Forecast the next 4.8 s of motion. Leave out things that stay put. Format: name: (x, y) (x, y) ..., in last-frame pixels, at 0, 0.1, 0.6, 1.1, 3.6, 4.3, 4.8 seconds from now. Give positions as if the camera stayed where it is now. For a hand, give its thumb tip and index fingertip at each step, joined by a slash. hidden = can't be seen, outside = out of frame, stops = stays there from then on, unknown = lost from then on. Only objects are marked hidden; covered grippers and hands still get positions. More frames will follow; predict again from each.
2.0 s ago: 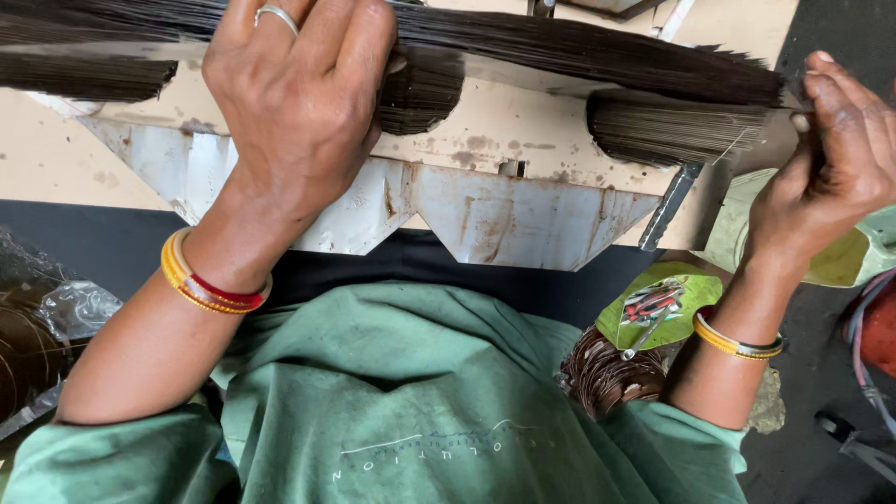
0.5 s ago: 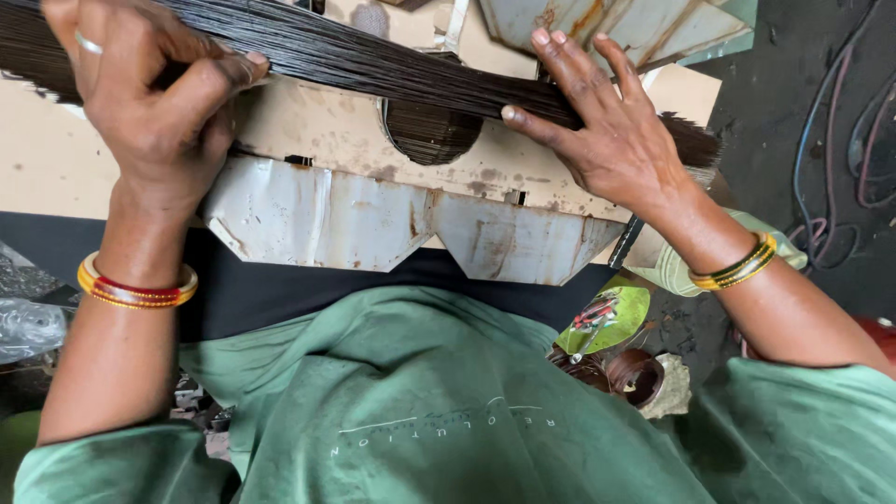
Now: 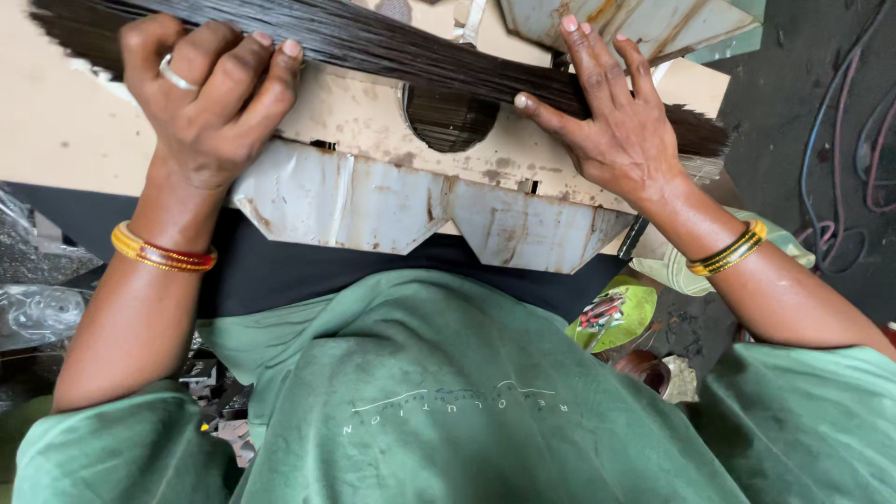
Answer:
notched grey steel sheet: (448, 199) (448, 199) (448, 199) (455, 197) (439, 92) (498, 93) (494, 100)
left hand: (269, 60)/(277, 68) (273, 65)/(281, 64) (300, 71)/(300, 43) (422, 239)/(426, 160) (6, 54)/(23, 39) (447, 77)/(451, 75) (448, 82)/(453, 79)
right hand: (572, 118)/(520, 98) (567, 118)/(520, 99) (552, 110)/(519, 78) (469, 243)/(500, 172) (550, 121)/(572, 118) (563, 102)/(574, 115) (546, 112)/(562, 115)

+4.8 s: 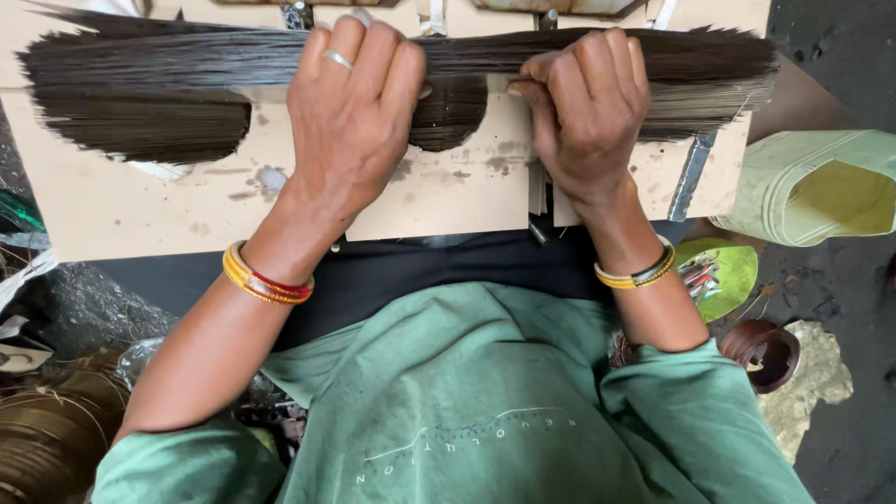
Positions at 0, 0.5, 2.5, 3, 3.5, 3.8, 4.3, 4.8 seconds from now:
stack of notched rusty steel sheets: hidden hidden hidden outside (512, 24) (446, 218) (452, 199) (455, 184)
left hand: (398, 77)/(399, 71) (311, 105)/outside unknown
right hand: (524, 78)/(540, 76) (547, 86)/(516, 35) unknown

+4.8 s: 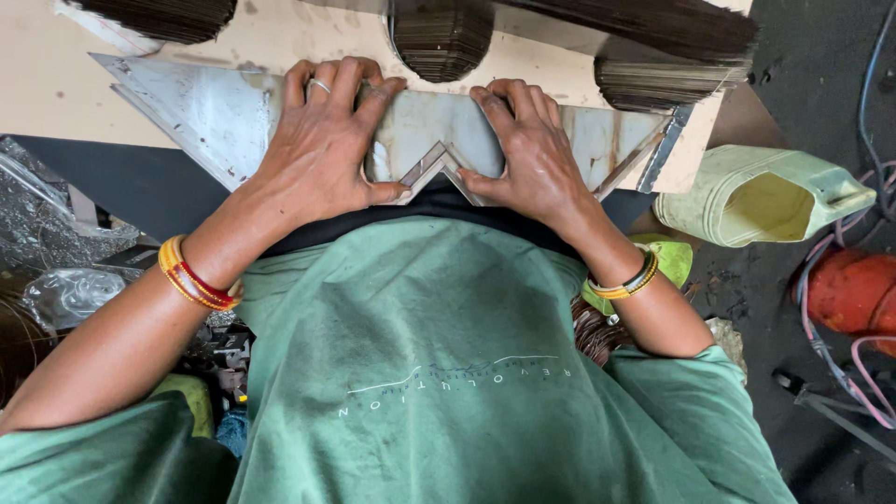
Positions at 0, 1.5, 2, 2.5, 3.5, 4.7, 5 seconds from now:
notched grey steel sheet: hidden (515, 30) (490, 38) (521, 25) (464, 9) (469, 4) outside
left hand: (399, 199)/(392, 82) (416, 52)/(445, 16) (441, 39)/(463, 10) (449, 21)/outside outside (407, 19)/outside (413, 10)/outside

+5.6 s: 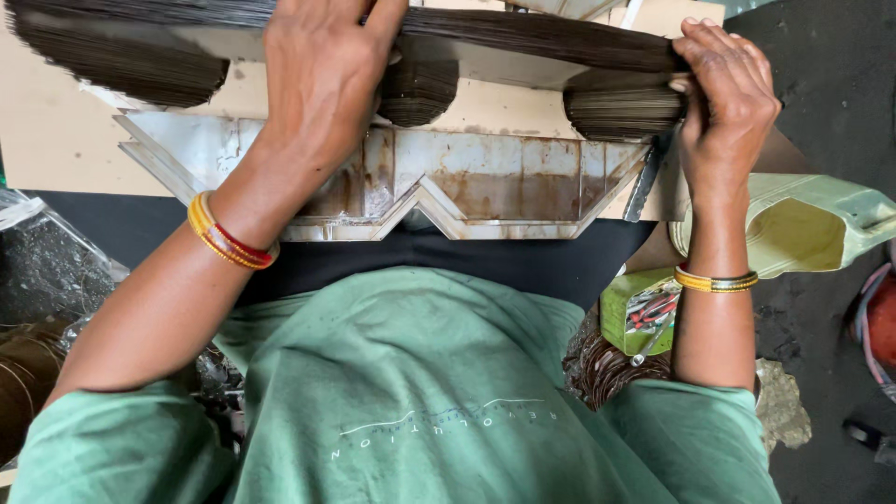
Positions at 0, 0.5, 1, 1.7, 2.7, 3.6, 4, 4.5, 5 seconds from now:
knife with dark taped handle: (643, 179) (643, 179) (643, 179) (672, 177) (562, 84) (476, 106) (748, 35) (538, 4) outside
left hand: (361, 62)/(380, 26) (367, 91)/(375, 41) (351, 68)/(359, 47) (355, 69)/(366, 55) (359, 60)/(372, 27) (373, 58)/(369, 48) (375, 58)/(372, 49) (375, 49)/(370, 33) unknown
right hand: (693, 78)/(682, 51) (702, 88)/(686, 56) (693, 90)/(699, 60) (662, 218)/(677, 203) (575, 102)/(601, 101) (518, 168)/(519, 138) (761, 90)/(784, 67) (555, 33)/outside (589, 88)/(561, 48)

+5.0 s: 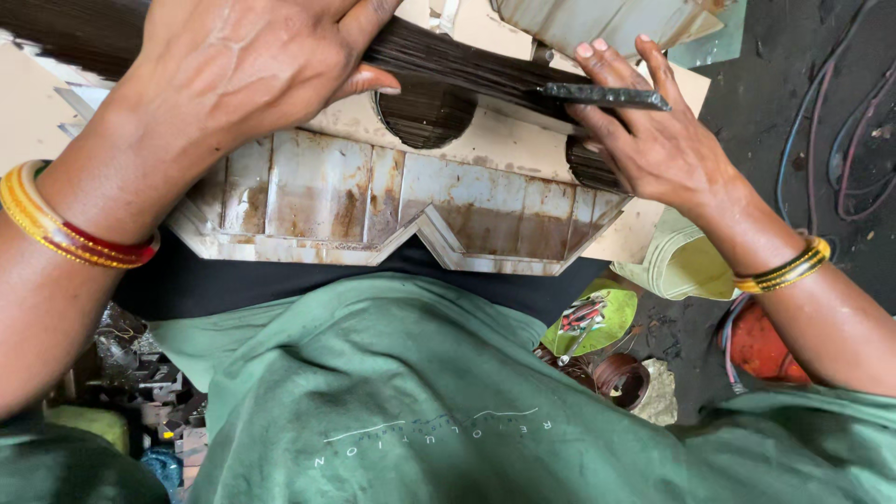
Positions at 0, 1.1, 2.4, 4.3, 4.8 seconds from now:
notched grey steel sheet: hidden hidden (435, 202) (428, 97) (418, 104)
right hand: (592, 142)/(576, 101) (544, 147)/(601, 74) (444, 234)/(495, 197) (442, 129)/(482, 130) (470, 172)/(497, 169)

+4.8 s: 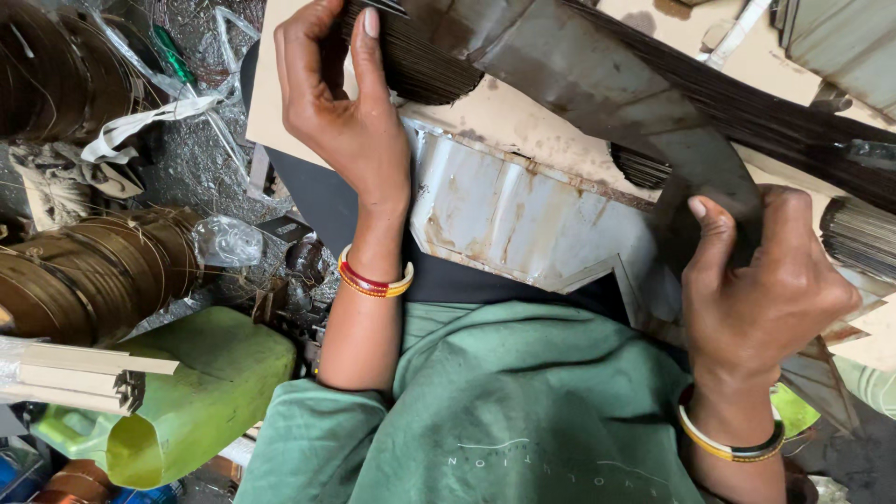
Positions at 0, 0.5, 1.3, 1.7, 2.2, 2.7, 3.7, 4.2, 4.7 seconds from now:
notched grey steel sheet: (693, 147) (684, 154) (679, 149) (673, 143) (675, 147) (665, 118) (687, 130) (695, 138) (730, 134)
left hand: (364, 18)/(347, 9) (361, 31)/(347, 18) (364, 31)/(348, 23) stops
right hand: (714, 221)/(752, 226) (693, 212)/(735, 217) (688, 193)/(727, 200) (675, 170)/(716, 179) (691, 162)/(717, 159) (705, 147)/(743, 123) (795, 175)/(838, 175) (783, 164)/(819, 167) (799, 164)/(823, 172)

